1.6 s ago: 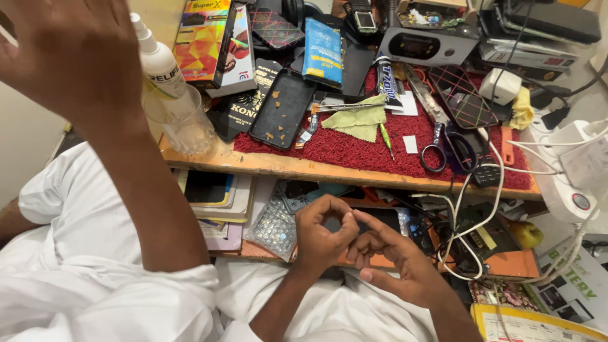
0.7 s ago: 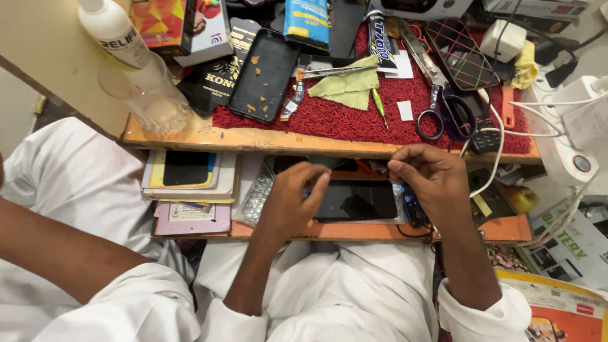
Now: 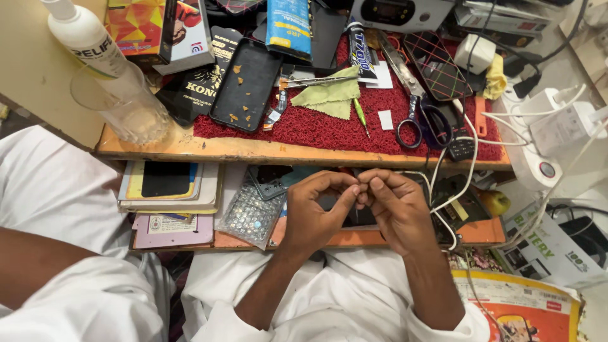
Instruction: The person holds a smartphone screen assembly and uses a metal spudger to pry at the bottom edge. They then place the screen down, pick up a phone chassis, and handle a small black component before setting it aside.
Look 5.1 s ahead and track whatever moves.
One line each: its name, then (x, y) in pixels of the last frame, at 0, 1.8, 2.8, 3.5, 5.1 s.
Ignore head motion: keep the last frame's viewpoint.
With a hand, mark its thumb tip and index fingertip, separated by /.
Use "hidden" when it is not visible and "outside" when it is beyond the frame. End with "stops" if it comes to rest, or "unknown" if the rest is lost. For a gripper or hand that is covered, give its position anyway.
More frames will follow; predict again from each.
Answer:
green-handled pry tool: (360, 114) (360, 114) (397, 64) (414, 167) (391, 73)
light green cleaning cloth: (330, 95) (348, 94) (371, 94) (362, 87) (362, 87)
red textured mat: (347, 125) (347, 125) (347, 125) (347, 125) (343, 110)
black phone case with orange specks: (246, 85) (246, 85) (246, 85) (246, 85) (239, 74)
left hand: (355, 187)/(354, 182) (294, 92)/(286, 87) (290, 197)/(258, 165) (318, 209)/(309, 191) (357, 16)/(354, 19)
right hand: (377, 181)/(364, 178) (371, 106)/(373, 79) (391, 55)/(401, 57) (406, 158)/(407, 159) (339, 149)/(342, 137)

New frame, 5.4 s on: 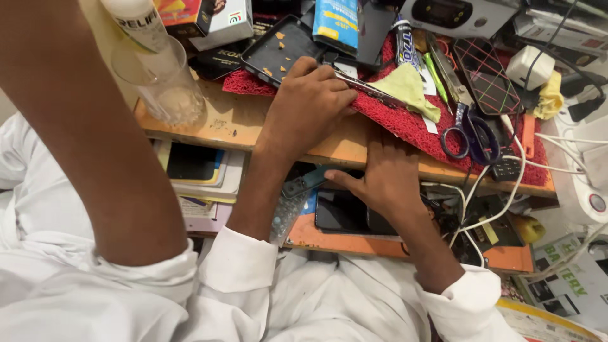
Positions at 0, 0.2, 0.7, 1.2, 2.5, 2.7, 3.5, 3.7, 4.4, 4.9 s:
black KONG printed card: (219, 61) (219, 61) (219, 61) (219, 61) (295, 169) (329, 229) (361, 233) (360, 226) (359, 235) (397, 240)
black smartphone: (350, 212) (350, 212) (350, 212) (350, 212) (350, 212) (350, 212) (350, 212) (340, 210) (341, 231) (334, 261)
red textured mat: (389, 112) (390, 111) (391, 114) (378, 134) stops
black phone case with orange specks: (280, 51) (280, 49) (299, 47) (301, 87) stops
left hand: (351, 113)/(345, 104) (354, 107)/(348, 98) (356, 98)/(354, 100) (291, 148)/(288, 142) (305, 218)/(318, 175) (327, 265)/(341, 260) (321, 240)/(309, 211) (321, 236)/(309, 208) (313, 213)/(328, 191) (312, 231)/(337, 207)
right hand: (327, 175)/(372, 122) (313, 159)/(359, 110) (285, 128)/(289, 101) (309, 133)/(302, 121) (315, 243)/(323, 245) (313, 332)/(322, 320) (380, 245)/(374, 222) (367, 240)/(368, 219) (357, 241)/(349, 229) (395, 250)/(395, 225)

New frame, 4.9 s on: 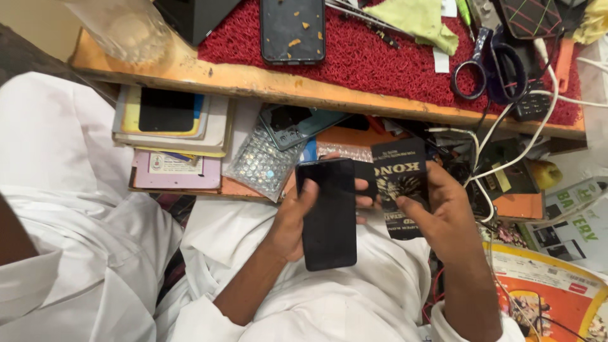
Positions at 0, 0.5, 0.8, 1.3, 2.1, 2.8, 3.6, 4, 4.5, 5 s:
black KONG printed card: (403, 188) (402, 193) (399, 192) (402, 186) (400, 203) (392, 216) (399, 217) (398, 219) (419, 229) (406, 240)
black smartphone: (328, 215) (349, 179) (347, 178) (351, 186) (367, 210) (366, 222) (369, 226) (366, 234) (364, 223) (357, 224)
left hand: (308, 181)/(335, 155) (343, 222)/(351, 179) (342, 224)/(352, 182) (349, 231)/(360, 189) (353, 242)/(367, 211) (352, 246)/(367, 221) (351, 248)/(366, 219) (349, 252)/(365, 231) (339, 245)/(354, 207) (341, 254)/(354, 219)
right hand: (399, 199)/(399, 173) (390, 199)/(393, 172) (390, 194)/(392, 175) (389, 197)/(392, 189) (388, 216)/(386, 214) (382, 218)/(383, 212) (385, 224)/(384, 220) (380, 229)/(385, 228) (405, 233)/(400, 219) (378, 234)/(380, 220)

